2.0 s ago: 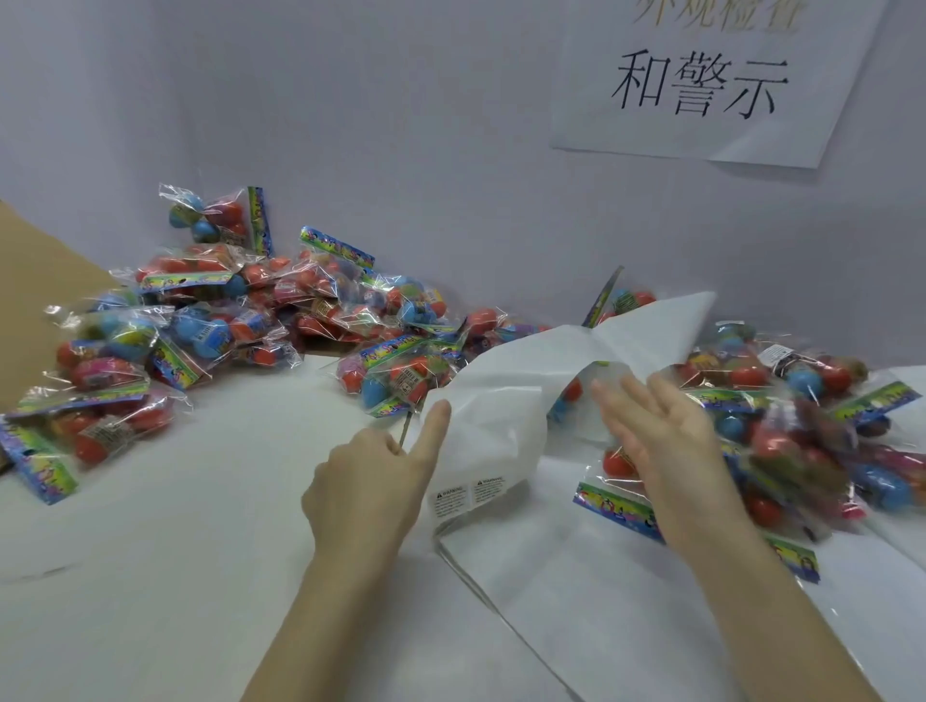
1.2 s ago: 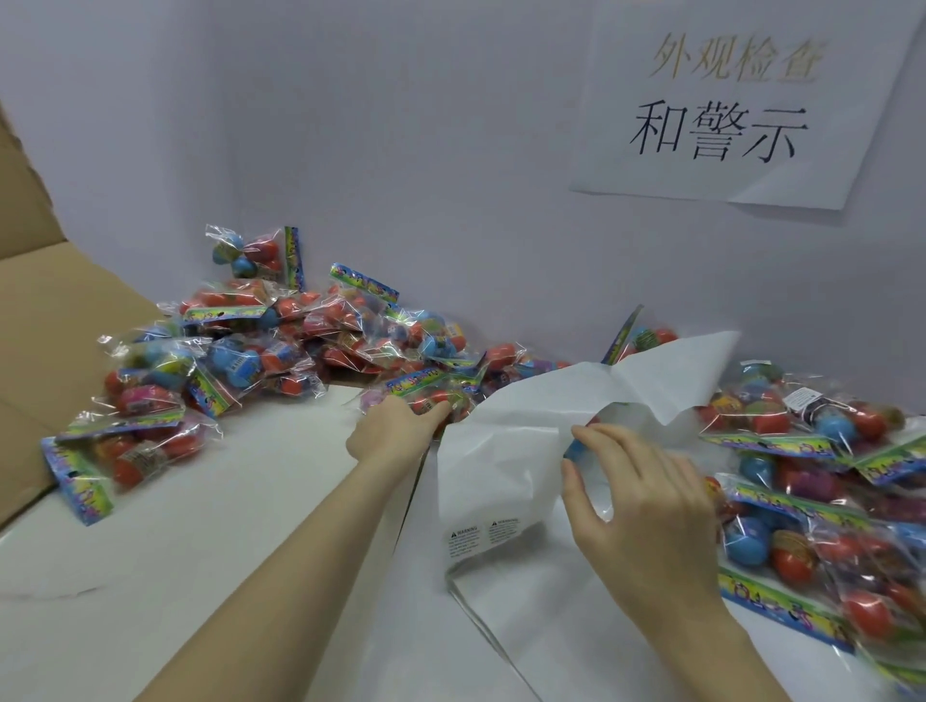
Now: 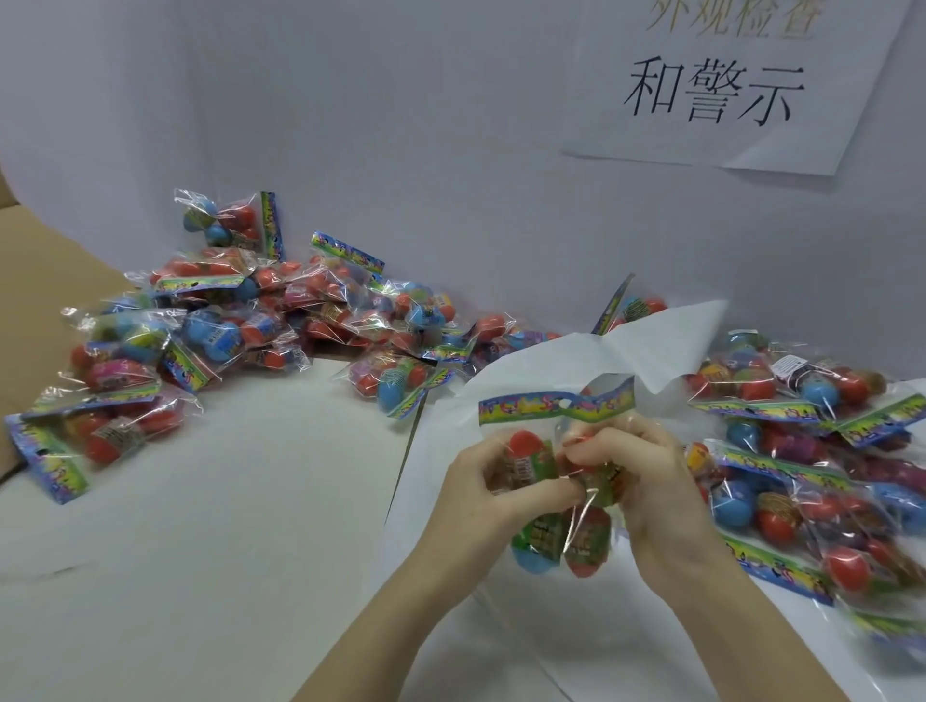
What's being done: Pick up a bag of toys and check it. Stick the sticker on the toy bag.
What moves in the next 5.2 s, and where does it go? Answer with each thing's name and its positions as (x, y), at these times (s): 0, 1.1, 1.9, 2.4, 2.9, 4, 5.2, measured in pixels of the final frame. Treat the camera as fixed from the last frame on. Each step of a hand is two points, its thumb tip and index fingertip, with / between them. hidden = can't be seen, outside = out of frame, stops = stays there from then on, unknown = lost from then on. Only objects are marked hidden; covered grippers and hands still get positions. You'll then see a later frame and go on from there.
clear bag of toy eggs: (560, 485) (486, 393) (487, 399) (506, 406) (569, 376) (557, 401) (435, 405)
white sticker backing strip: (550, 369) (550, 369) (550, 369) (550, 369) (550, 369) (550, 369) (544, 396)
left hand: (593, 493)/(589, 461) (517, 417)/(525, 397) (550, 450)/(509, 400) (570, 472)/(516, 401) (515, 427)/(535, 424) (563, 454)/(555, 395) (456, 405)/(470, 398)
right hand: (570, 465)/(566, 453) (520, 454)/(530, 386) (559, 416)/(560, 418) (557, 446)/(546, 401) (596, 417)/(564, 392) (542, 422)/(576, 365) (504, 470)/(538, 435)

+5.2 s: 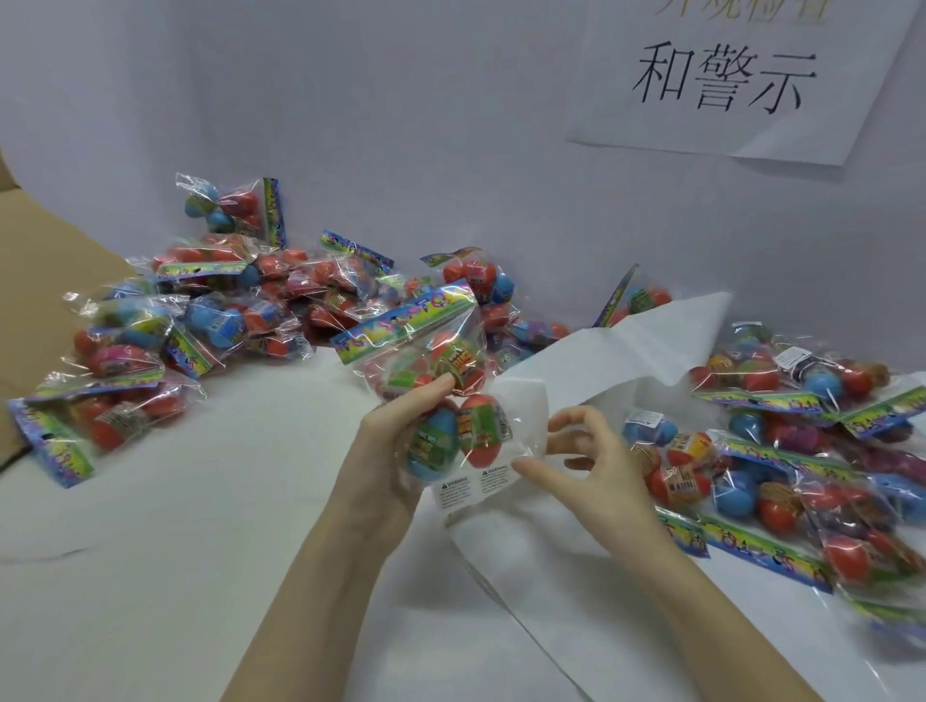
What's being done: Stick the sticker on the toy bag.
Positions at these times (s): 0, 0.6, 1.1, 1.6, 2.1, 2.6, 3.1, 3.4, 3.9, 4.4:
clear bag of toy eggs: (441, 391) (449, 401) (439, 401) (446, 404) (446, 407) (448, 408) (449, 408) (448, 408) (444, 413) (437, 410)
white sticker backing strip: (550, 384) (557, 389) (549, 393) (542, 393) (548, 387) (549, 386) (547, 386) (541, 386) (537, 391) (529, 391)
white warning sticker: (495, 478) (509, 459) (522, 444) (532, 445) (523, 440) (525, 440) (523, 442) (525, 445) (521, 447) (532, 448)
left hand: (462, 391)/(477, 384) (466, 393)/(485, 374) (441, 381)/(464, 369) (454, 387)/(480, 379) (453, 387)/(478, 389) (456, 393)/(477, 390) (459, 396)/(482, 386) (456, 388)/(482, 388) (453, 389)/(474, 391) (450, 399)/(467, 390)
right hand: (509, 457)/(542, 423) (521, 435)/(527, 410) (530, 434)/(522, 402) (530, 429)/(539, 407) (535, 422)/(534, 405) (538, 420)/(545, 403) (544, 418)/(544, 408) (559, 431)/(531, 416) (554, 423)/(542, 430) (528, 431)/(518, 428)

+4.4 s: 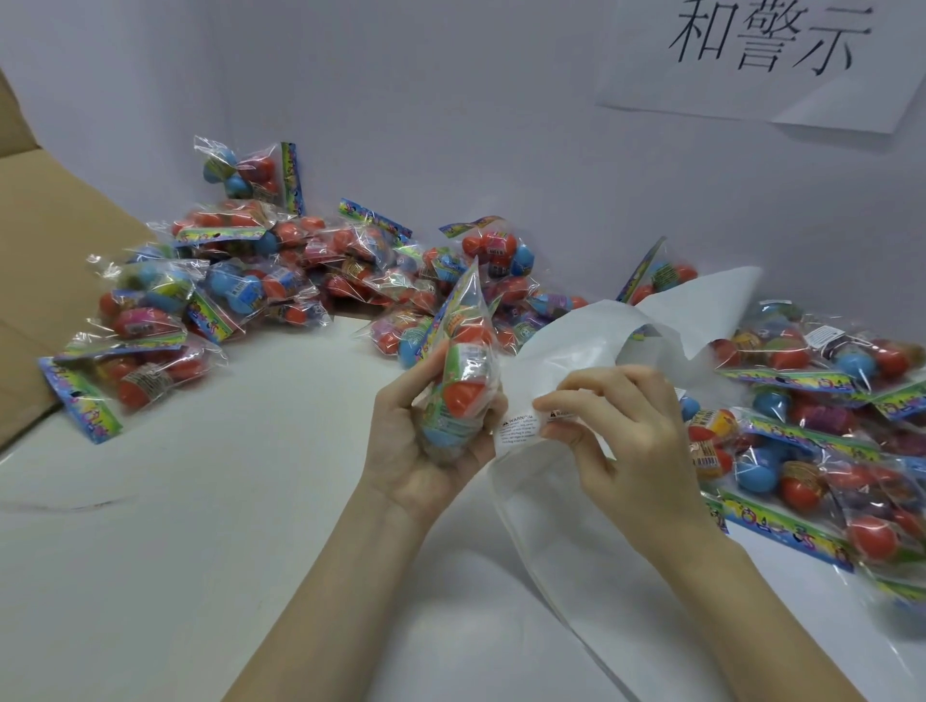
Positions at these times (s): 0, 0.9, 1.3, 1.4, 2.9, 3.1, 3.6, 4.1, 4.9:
clear bag of toy eggs: (462, 373) (455, 367) (403, 323) (428, 326) (495, 356) (501, 354) (503, 361) (509, 360) (779, 387)
white sticker backing strip: (554, 358) (551, 360) (585, 339) stops
white warning sticker: (554, 417) (566, 418) (639, 351) (649, 350) (552, 398) (555, 404) (558, 415) (555, 429) (726, 355)
left hand: (476, 361)/(491, 356) (461, 347)/(480, 337) (436, 325)/(424, 314) (472, 319)/(452, 313) (552, 405)/(510, 350) (550, 419)/(521, 357) (571, 441)/(516, 357) (551, 435)/(529, 363) (397, 353)/(402, 349)
right hand: (550, 400)/(539, 397) (539, 425)/(557, 417) (641, 361)/(636, 342) (659, 352)/(649, 333) (557, 384)/(582, 329) (564, 390)/(531, 384) (565, 393)/(528, 422) (531, 395)/(527, 383) (615, 345)/(653, 303)

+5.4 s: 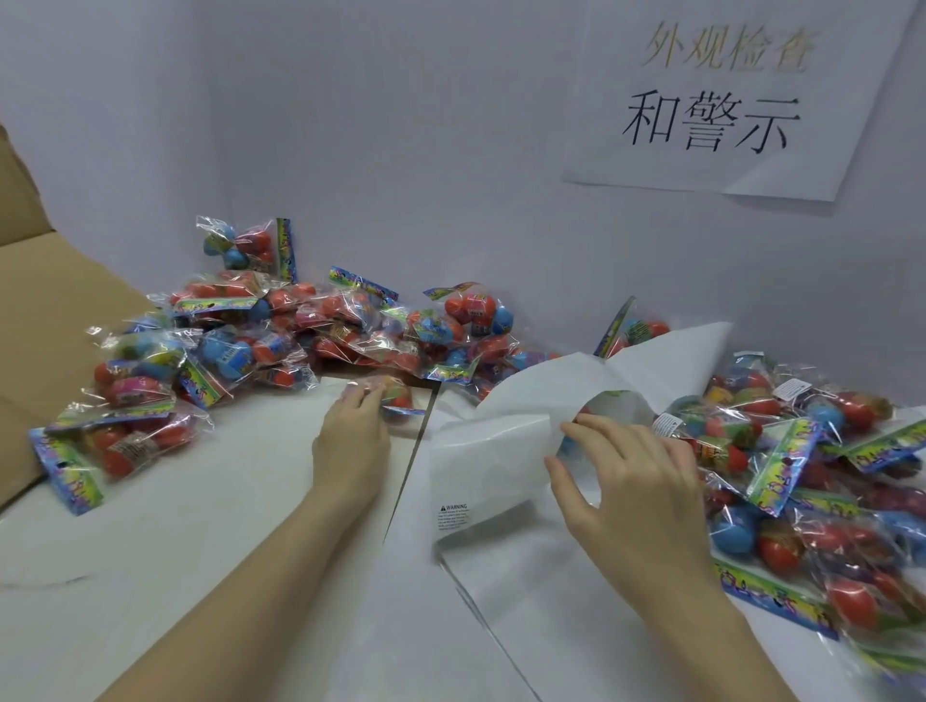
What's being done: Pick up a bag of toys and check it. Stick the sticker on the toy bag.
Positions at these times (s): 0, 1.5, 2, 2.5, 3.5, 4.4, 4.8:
clear bag of toy eggs: (391, 395) (523, 490) (570, 406) (459, 420) (496, 422) (370, 419) (382, 418)
left hand: (371, 405)/(377, 375) (560, 470)/(552, 459) (493, 421)/(488, 396) (509, 438)/(513, 416) (534, 447)/(449, 368) (409, 404)/(429, 395) (423, 412)/(449, 403)
right hand: (556, 465)/(568, 435) (566, 426)/(546, 445) (559, 423)/(587, 400) (522, 445)/(549, 402) (578, 424)/(548, 422) (503, 482)/(549, 437) (527, 452)/(576, 424)

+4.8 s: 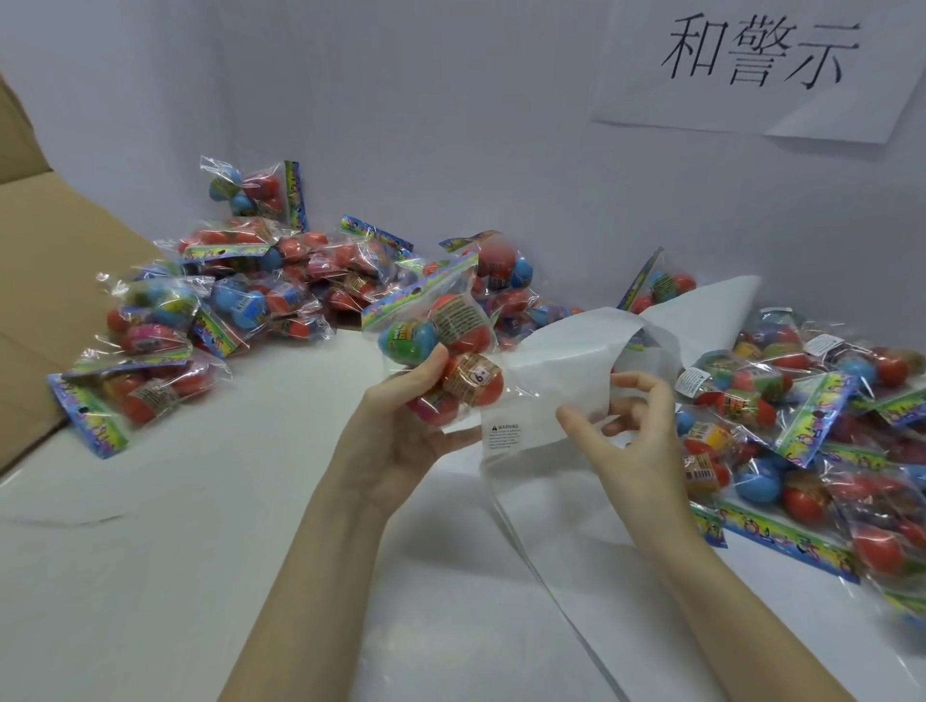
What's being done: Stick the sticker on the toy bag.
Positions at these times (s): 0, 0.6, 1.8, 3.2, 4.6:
clear bag of toy eggs: (441, 344) (459, 371) (457, 356) (477, 385) (478, 386)
left hand: (455, 357)/(481, 349) (471, 356)/(492, 356) (463, 349)/(497, 343) (484, 368)/(512, 370) (486, 367)/(513, 368)
right hand: (555, 402)/(607, 375) (520, 432)/(524, 400) (532, 426)/(537, 429) (534, 431)/(533, 423) (531, 428)/(530, 431)

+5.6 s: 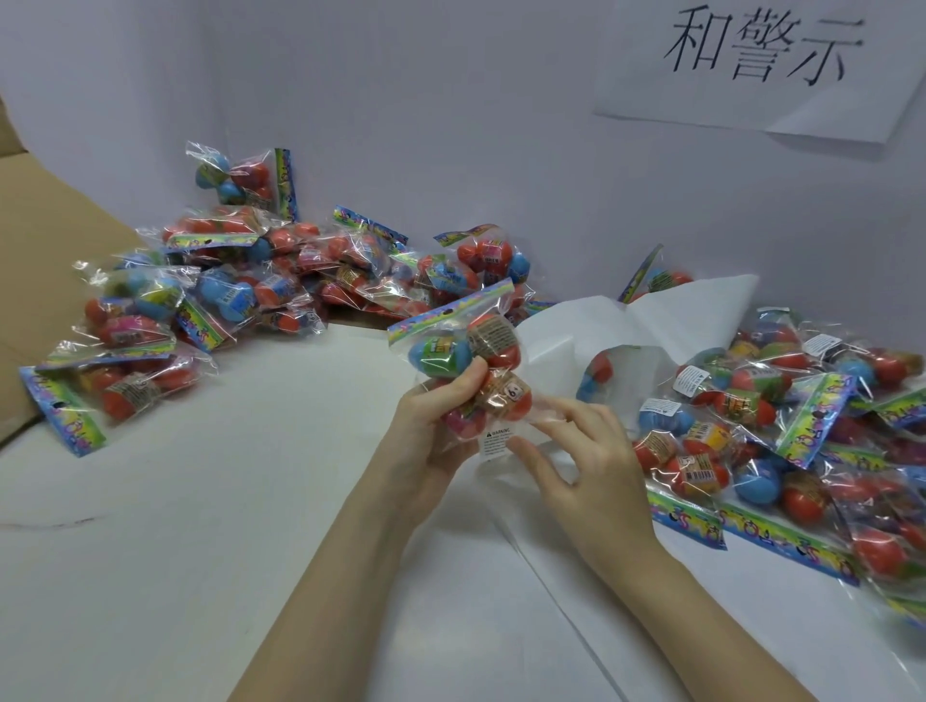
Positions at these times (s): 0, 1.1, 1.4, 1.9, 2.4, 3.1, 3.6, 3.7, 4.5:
clear bag of toy eggs: (467, 365) (470, 377) (420, 358) (479, 348) (505, 363) (508, 356) (513, 364) (506, 364) (530, 369)
white sticker backing strip: (557, 362) (562, 364) (543, 372) (602, 342) stops
white warning sticker: (495, 441) (502, 439) (495, 465) (629, 401) (572, 419) (575, 403) (565, 420) (561, 416) (586, 417)
left hand: (492, 373)/(514, 374) (493, 369)/(512, 369) (449, 353)/(454, 357) (503, 367)/(506, 365) (539, 394)/(532, 379) (540, 390)/(547, 379) (555, 415)/(547, 393) (562, 416)/(540, 392) (517, 346)/(552, 403)
right hand: (515, 439)/(522, 420) (518, 432)/(525, 428) (517, 455)/(523, 457) (643, 395)/(648, 398) (576, 410)/(597, 405) (542, 422)/(545, 365) (579, 394)/(548, 406) (577, 387)/(549, 404) (539, 437)/(535, 404)

